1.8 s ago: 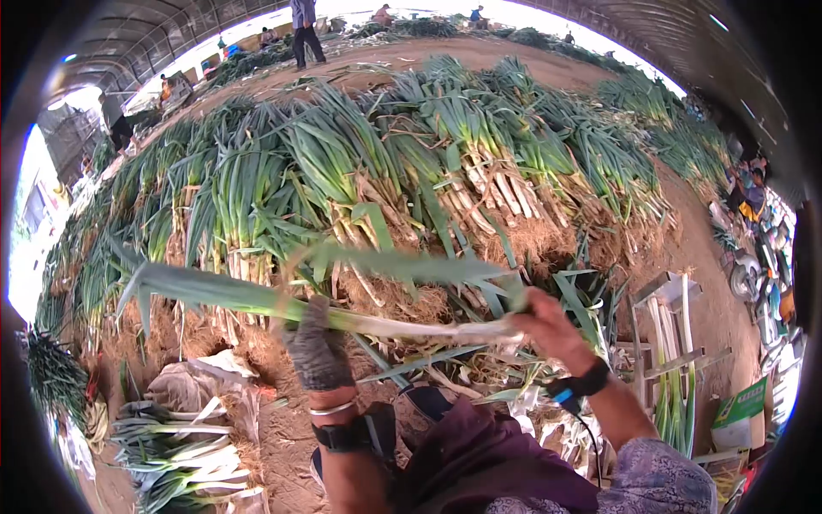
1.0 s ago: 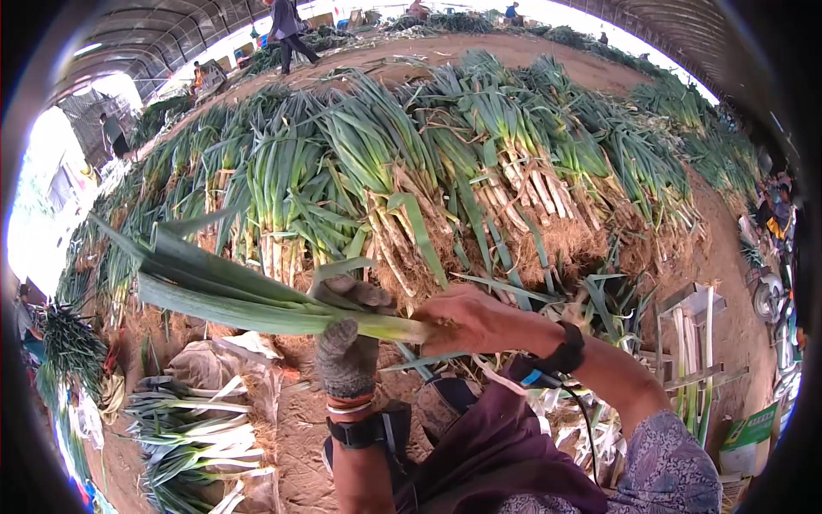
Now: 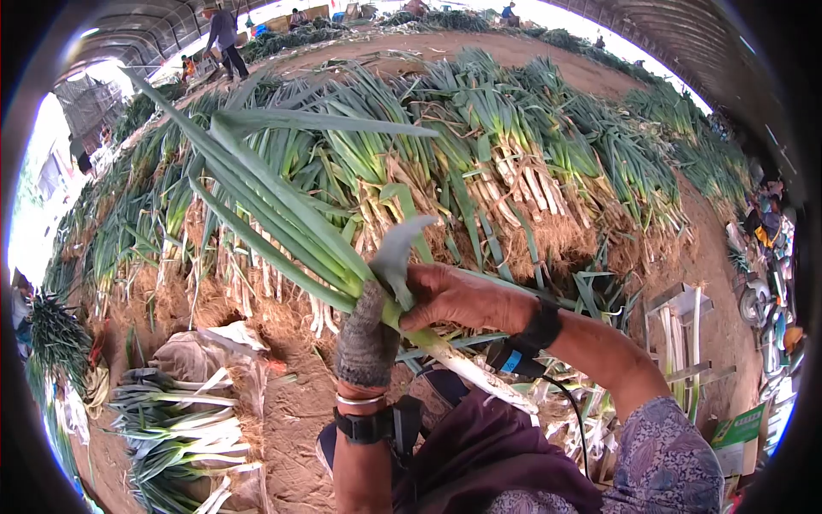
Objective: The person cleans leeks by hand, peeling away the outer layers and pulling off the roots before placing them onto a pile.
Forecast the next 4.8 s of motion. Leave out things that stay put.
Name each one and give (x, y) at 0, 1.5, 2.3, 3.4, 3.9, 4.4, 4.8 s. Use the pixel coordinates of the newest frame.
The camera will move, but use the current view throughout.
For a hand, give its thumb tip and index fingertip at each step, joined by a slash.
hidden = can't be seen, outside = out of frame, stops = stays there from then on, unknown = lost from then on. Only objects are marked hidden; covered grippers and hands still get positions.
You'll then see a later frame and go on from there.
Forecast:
leek with long white stalk: (379, 302) (374, 290) (362, 302) (378, 323) (395, 315) (365, 330) (336, 333)
leek leaf with white sheath: hidden hidden hidden hidden hidden (487, 316) (562, 307)
left hand: (369, 289)/(386, 262) (387, 295)/(380, 272) (339, 293)/(329, 276) (291, 292)/(316, 283) (295, 284)/(311, 288) (279, 296)/(289, 315) (276, 295)/(284, 317)
right hand: (403, 330)/(395, 309) (423, 311)/(422, 296) (581, 353)/(579, 346) (511, 334)/(511, 322) (522, 334)/(531, 309) (545, 326)/(544, 323) (573, 323)/(572, 311)

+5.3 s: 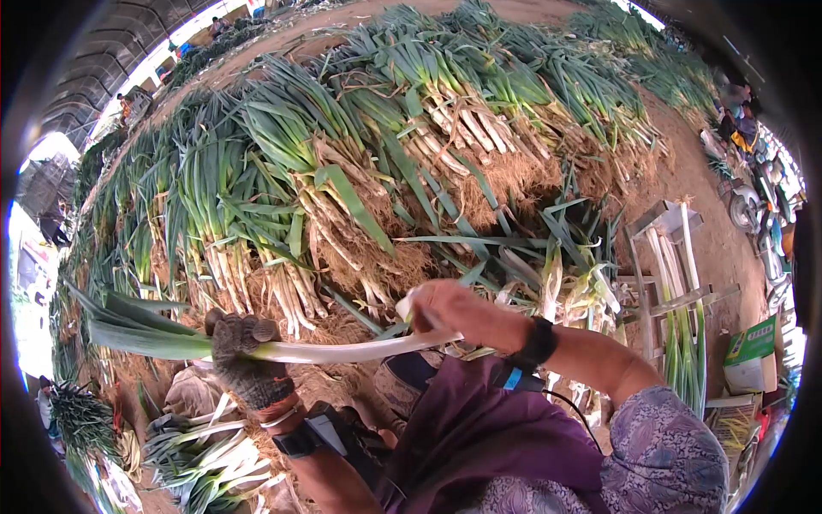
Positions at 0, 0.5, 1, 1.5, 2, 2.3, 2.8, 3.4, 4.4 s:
leek with long white stalk: (270, 351) (260, 370) (283, 362) (234, 378) (218, 380) (223, 377) (232, 354) outside hidden
leek leaf with white sheath: (411, 306) (544, 273) (567, 277) hidden hidden hidden hidden hidden hidden
left hand: (218, 327)/(220, 330) (195, 350)/(201, 365) (203, 339)/(208, 352) (187, 363)/(191, 367) (189, 365)/(183, 351) (198, 362)/(209, 354) (229, 357)/(226, 344) outside (215, 339)/(222, 323)
right hand: (420, 294)/(423, 316) (579, 276)/(579, 270) (519, 271)/(468, 275) (528, 317)/(525, 258) (440, 333)/(459, 319) (443, 291)/(458, 289) (483, 284)/(488, 284) (408, 392)/(371, 373) (481, 335)/(478, 320)

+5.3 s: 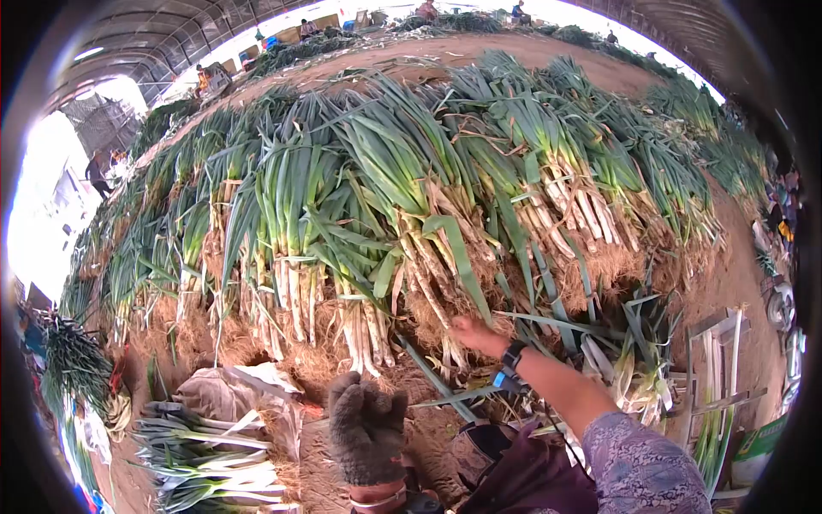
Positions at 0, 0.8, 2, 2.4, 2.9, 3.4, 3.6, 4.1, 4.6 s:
leek with dirty brown skin: (414, 261) hidden (507, 452) (514, 439) (536, 453) (351, 424) (370, 423) (501, 452) (551, 447)
thin yellow-green leek leaf: hidden hidden outside (566, 507) (616, 388) (625, 348) (679, 373) stops
left hand: (353, 393)/(351, 380) (450, 370)/(456, 364) (465, 492)/(485, 473) (360, 425)/(354, 422) (438, 409)/(460, 388) (310, 431)/(316, 414) (343, 417)/(340, 402) (456, 420)/(439, 387) (505, 411)/(491, 381)
right hand: (447, 328)/(455, 323) (636, 464)/(612, 464) (552, 373)/(563, 344) (576, 362)/(585, 335) (543, 403)/(532, 380) (669, 340)/(678, 332) (644, 363)/(649, 337) (493, 435)/(485, 406) (522, 440)/(523, 409)

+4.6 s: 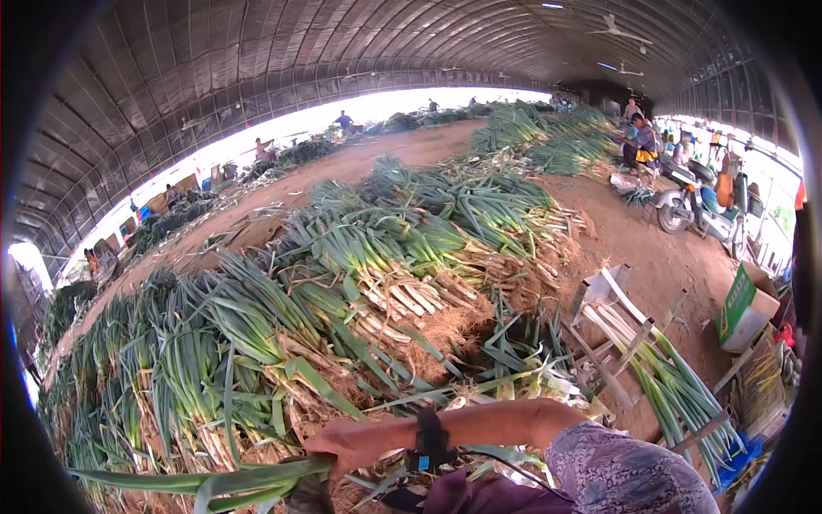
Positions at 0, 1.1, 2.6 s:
leek with dirty brown skin: (308, 466) (326, 447) (290, 473)
left hand: (315, 463)/(306, 449) (312, 459)/(312, 446) (283, 469)/(279, 464)
right hand: (335, 478)/(324, 458) (341, 449)/(325, 436) (369, 476)/(368, 470)

